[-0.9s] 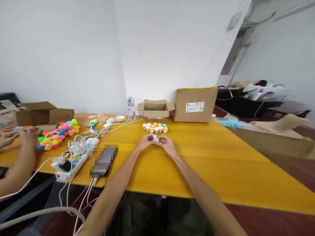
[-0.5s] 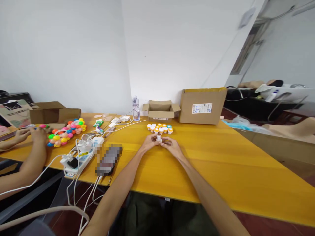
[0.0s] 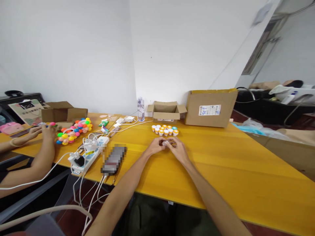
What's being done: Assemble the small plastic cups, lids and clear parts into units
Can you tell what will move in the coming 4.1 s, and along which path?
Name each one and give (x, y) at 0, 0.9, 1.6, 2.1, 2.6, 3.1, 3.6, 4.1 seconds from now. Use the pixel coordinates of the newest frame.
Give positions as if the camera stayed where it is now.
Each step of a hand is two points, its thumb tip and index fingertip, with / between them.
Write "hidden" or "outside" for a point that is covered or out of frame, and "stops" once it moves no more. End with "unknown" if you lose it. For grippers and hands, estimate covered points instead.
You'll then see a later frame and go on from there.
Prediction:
left hand: (168, 147)/(168, 143) (166, 138)/(165, 142) (166, 136)/(164, 143) (166, 136)/(164, 142) (167, 139)/(167, 141) (166, 136)/(164, 143) stops

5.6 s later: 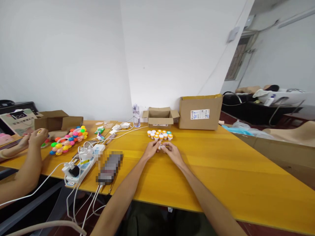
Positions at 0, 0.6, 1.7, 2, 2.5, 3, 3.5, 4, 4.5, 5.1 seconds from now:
left hand: (162, 140)/(161, 147) (163, 143)/(162, 146) (164, 150)/(163, 145) (163, 151)/(162, 145) (164, 153)/(161, 147) stops

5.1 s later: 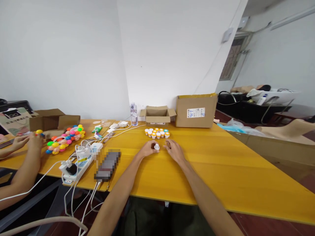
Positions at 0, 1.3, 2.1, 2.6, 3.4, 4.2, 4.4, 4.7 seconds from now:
left hand: (160, 153)/(159, 147) (153, 140)/(155, 138) (160, 146)/(159, 145) stops
right hand: (164, 146)/(163, 143) (154, 152)/(153, 148) (157, 150)/(158, 146) stops

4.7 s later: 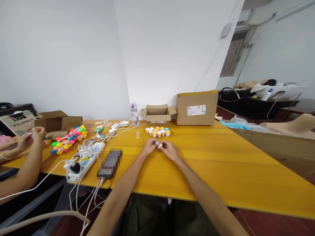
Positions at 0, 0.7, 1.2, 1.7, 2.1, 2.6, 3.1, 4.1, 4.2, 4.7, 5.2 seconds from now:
bunch of small cups with colored lids: (157, 132) (157, 132) (162, 132) (177, 131) (181, 131) (181, 134) stops
small white plastic part: hidden (142, 135) (140, 135) (144, 137) (148, 138) (155, 139) (158, 140) stops
left hand: (159, 145)/(160, 145) (144, 134)/(144, 135) (142, 135)/(141, 138) unknown
right hand: (157, 147)/(157, 146) (162, 147)/(164, 143) (144, 134)/(144, 132) (163, 135)/(162, 132) (166, 135)/(166, 132) (159, 143)/(156, 143) (160, 140)/(159, 145) (161, 138)/(162, 146) stops

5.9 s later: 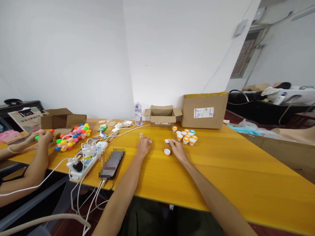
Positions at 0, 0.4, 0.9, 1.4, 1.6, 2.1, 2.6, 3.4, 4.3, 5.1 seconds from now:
small white plastic part: (150, 141) (147, 141) (143, 140) stops
left hand: (148, 142)/(152, 142) (145, 141)/(149, 138) (166, 143)/(166, 143) (160, 146)/(161, 146) (153, 143)/(154, 143) (166, 145)/(167, 145) (168, 144)/(168, 144) (168, 144)/(169, 143) (167, 143)/(169, 144) (168, 144)/(169, 145)

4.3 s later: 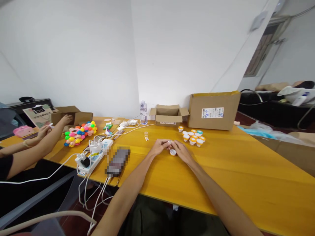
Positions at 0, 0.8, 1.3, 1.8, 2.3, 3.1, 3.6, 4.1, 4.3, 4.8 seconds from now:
small white plastic part: (169, 142) (172, 142) (170, 142) (155, 140) (154, 139) stops
small white plastic part: hidden hidden hidden (169, 143) (169, 143) (168, 142) (154, 140) (152, 137) stops
left hand: (173, 143)/(174, 143) (173, 144)/(174, 145) (170, 143)/(171, 144) (153, 140)/(156, 141) (161, 144)/(163, 143) (169, 143)/(170, 142) (152, 140)/(155, 141) (155, 140)/(158, 138) (163, 145)/(166, 141) (171, 152)/(171, 144)
right hand: (171, 142)/(172, 148) (170, 140)/(171, 148) (171, 140)/(172, 149) (169, 143)/(170, 146) (170, 143)/(168, 145) (168, 143)/(165, 144) (167, 151)/(167, 146) (168, 154)/(167, 149) (169, 154)/(167, 150) (169, 151)/(169, 148)

